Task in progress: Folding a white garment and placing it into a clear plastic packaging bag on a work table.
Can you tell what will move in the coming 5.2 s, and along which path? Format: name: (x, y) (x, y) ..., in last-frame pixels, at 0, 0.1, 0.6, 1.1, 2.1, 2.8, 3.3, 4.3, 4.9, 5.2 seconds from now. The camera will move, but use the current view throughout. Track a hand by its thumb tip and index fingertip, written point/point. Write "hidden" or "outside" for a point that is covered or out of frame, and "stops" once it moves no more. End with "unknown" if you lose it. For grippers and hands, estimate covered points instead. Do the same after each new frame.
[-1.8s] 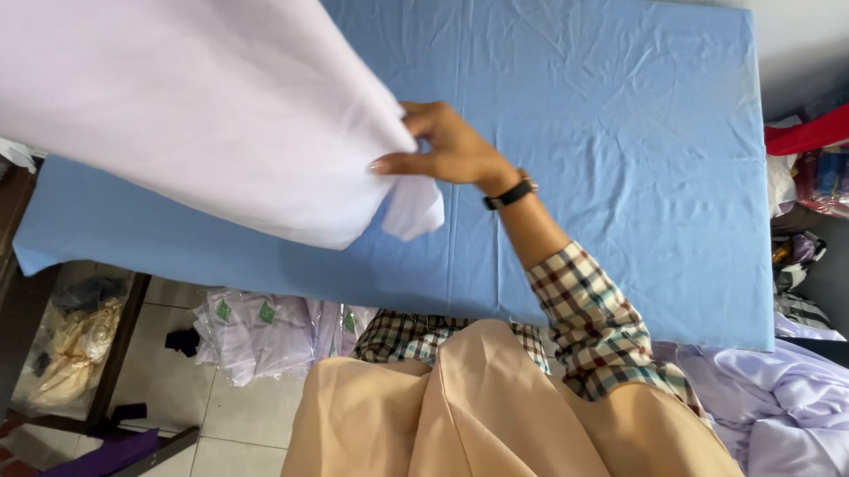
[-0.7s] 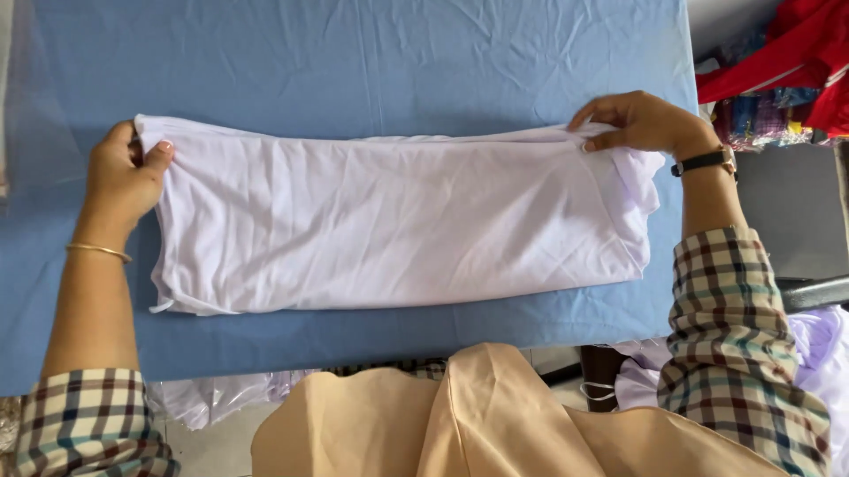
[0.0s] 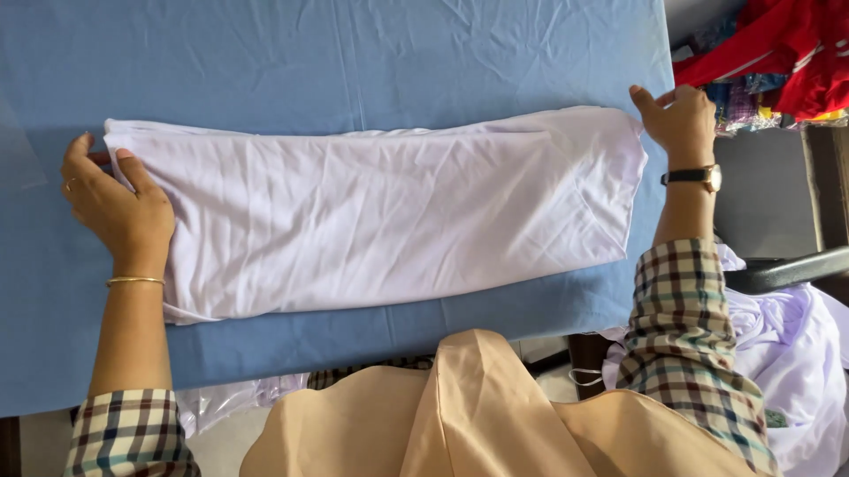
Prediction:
white garment with green emblem: (385, 215) (383, 215) (390, 220) (382, 218) (390, 215) (383, 220) (382, 216) (413, 220) (404, 223) (384, 217)
left hand: (121, 162)/(93, 143) (130, 158)/(104, 150) (140, 157)/(120, 158) (127, 206)/(120, 214) (122, 321)/(119, 313) (136, 330)/(125, 323) (153, 313)/(134, 308) (189, 159)/(150, 122) (223, 171)/(158, 133) (202, 166)/(141, 132)
right hand: (630, 90)/(655, 111) (621, 102)/(644, 133) (674, 94)/(689, 88) (637, 87)/(660, 126) (661, 95)/(668, 83) (664, 96)/(697, 74) (670, 99)/(676, 82) (605, 192)/(643, 163) (582, 135)/(592, 98) (648, 139)/(675, 125)

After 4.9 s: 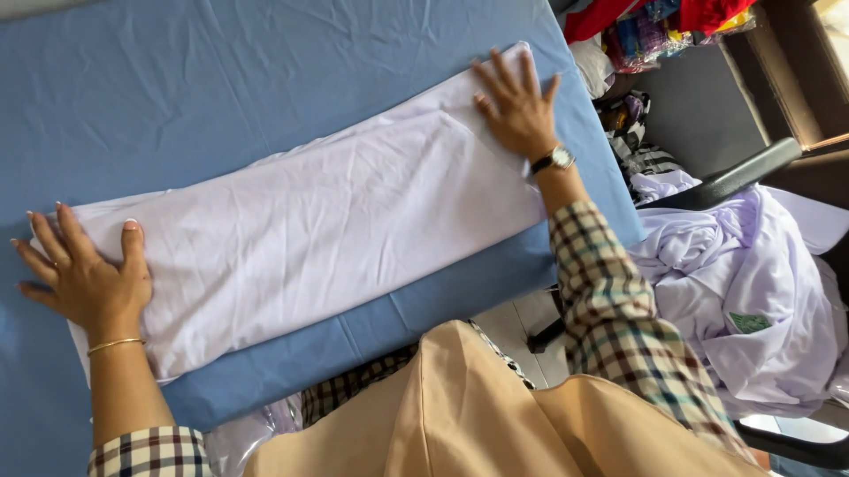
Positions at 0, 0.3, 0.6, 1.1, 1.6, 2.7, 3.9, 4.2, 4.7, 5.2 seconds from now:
white garment with green emblem: (325, 228) (315, 228) (309, 227) (304, 219) (301, 217) (304, 215) (305, 232) (241, 254) (227, 259) (188, 270)
left hand: (129, 225)/(56, 206) (106, 226)/(38, 209) (242, 151)/(234, 120) (513, 58)/(505, 47) (478, 59)/(454, 63) (431, 63)/(450, 35) (465, 87)/(456, 98) (298, 83)/(312, 93) (110, 203)/(112, 184) (38, 214)/(40, 195)
right hand: (473, 97)/(473, 60) (541, 84)/(562, 64) (530, 181)/(561, 177) (535, 193)/(551, 195) (541, 204)/(529, 201) (530, 217)/(531, 198) (517, 219)/(527, 219) (354, 279)/(356, 281) (171, 359)/(130, 366) (115, 393)/(41, 397)

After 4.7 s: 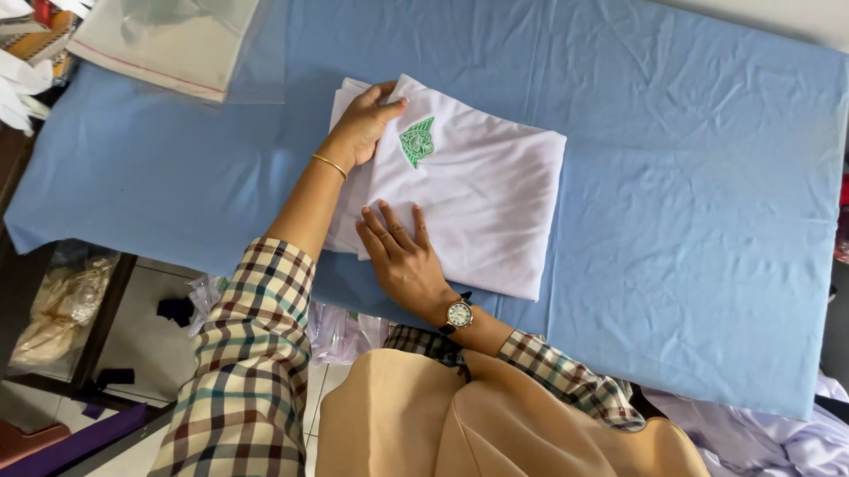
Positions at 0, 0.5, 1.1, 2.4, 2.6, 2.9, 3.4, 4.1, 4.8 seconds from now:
white garment with green emblem: (458, 192) (426, 181) (412, 186) (398, 186) (394, 187) (394, 184) (501, 104) (497, 208) (474, 202)
left hand: (407, 99)/(409, 86) (358, 77)/(363, 64) (330, 83)/(333, 74) (310, 86)/(316, 57) (361, 121)/(343, 83) (363, 114)/(350, 99) (397, 56)/(383, 54) (428, 220)/(422, 164) (555, 306)/(554, 303)
right hand: (381, 238)/(360, 223) (336, 235)/(308, 205) (292, 245)/(282, 219) (304, 248)/(286, 223) (432, 136)/(450, 92) (458, 160)/(484, 138) (613, 154)/(623, 147) (600, 210)/(606, 194) (599, 161)/(602, 172)

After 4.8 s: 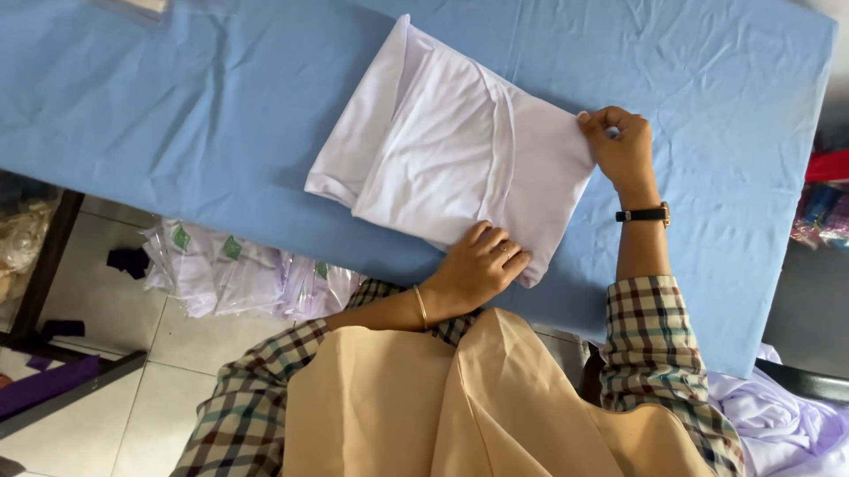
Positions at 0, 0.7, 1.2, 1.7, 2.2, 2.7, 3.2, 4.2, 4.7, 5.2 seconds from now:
white garment with green emblem: (448, 152) (465, 161) (461, 161) (464, 161) (469, 151) (475, 159) (467, 156) (441, 129) (401, 126) (405, 124)
left hand: (524, 262)/(522, 260) (550, 298)/(556, 287) (499, 287)/(517, 274) (404, 200)/(401, 201) (353, 190)/(355, 176) (367, 200)/(366, 184) (391, 204)/(390, 150) (452, 275)/(435, 208) (426, 255)/(417, 230) (430, 230)/(385, 177)
right hand: (580, 115)/(582, 128) (621, 129)/(612, 144) (561, 136)/(574, 99) (486, 65)/(495, 76) (418, 208)/(432, 140) (392, 230)/(404, 163) (509, 154)/(543, 102) (452, 150)/(445, 146) (350, 117)/(343, 96) (423, 110)/(433, 56)

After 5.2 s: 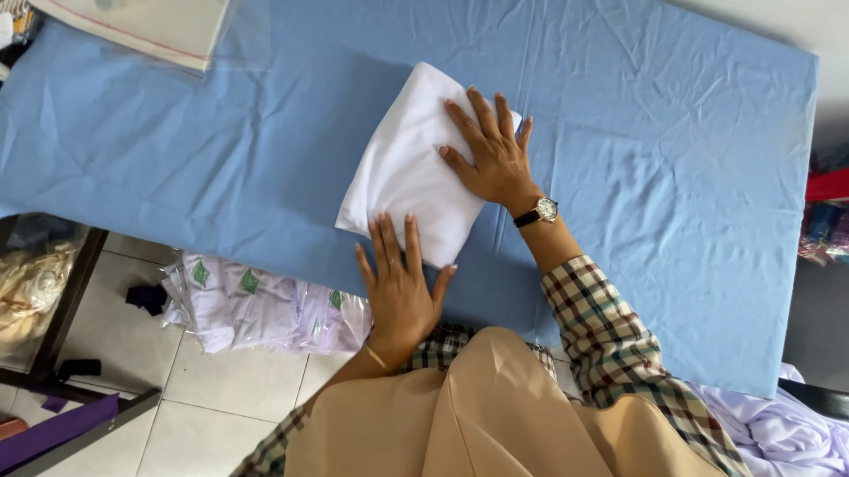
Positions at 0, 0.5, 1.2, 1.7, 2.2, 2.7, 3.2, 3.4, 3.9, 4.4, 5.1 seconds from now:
white garment with green emblem: (427, 164) (421, 168) (507, 214) (504, 220) (504, 219) (503, 225) (503, 221) (508, 219) (492, 223) stops
left hand: (453, 261)/(410, 213) (371, 192)/(343, 198) (433, 259)/(434, 258) (414, 243)/(401, 240) (407, 249)/(409, 247) (415, 243)/(396, 231) (417, 250)/(405, 238) (413, 182)/(402, 174) (411, 165)/(407, 180) (410, 172)/(406, 174) (471, 255)/(438, 164)
right hand: (441, 150)/(449, 102) (409, 101)/(435, 85) (593, 255)/(581, 254) (578, 275)/(583, 277) (579, 289)/(581, 289) (578, 288)/(587, 277) (568, 280)/(591, 264) (559, 216)/(562, 202) (436, 134)/(452, 149) (433, 132)/(448, 132) (539, 220)/(588, 167)

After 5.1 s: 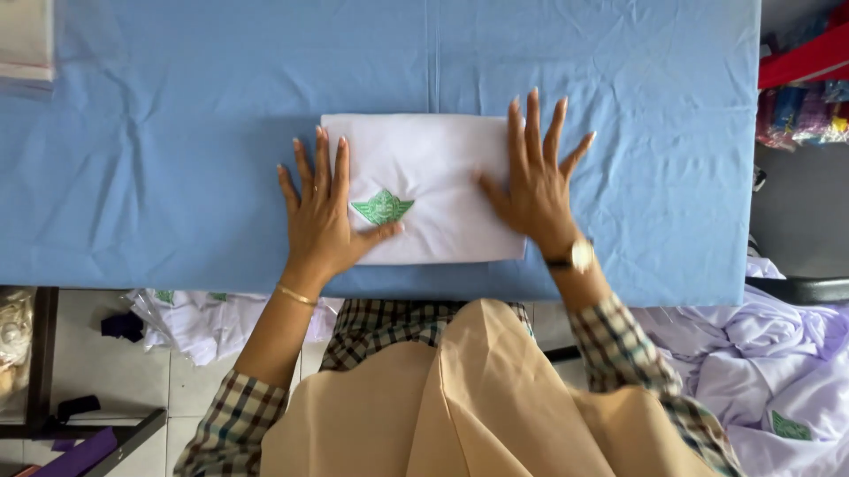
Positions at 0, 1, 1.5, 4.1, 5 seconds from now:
small black thread snips: hidden hidden hidden (582, 225) (692, 203)
left hand: (405, 231)/(344, 140) (419, 190)/(398, 128) (424, 194)/(405, 135) unknown
right hand: (469, 178)/(509, 109) (464, 161)/(496, 107) (520, 344)/(528, 319) (581, 223)/(579, 224) (683, 210)/(712, 190)

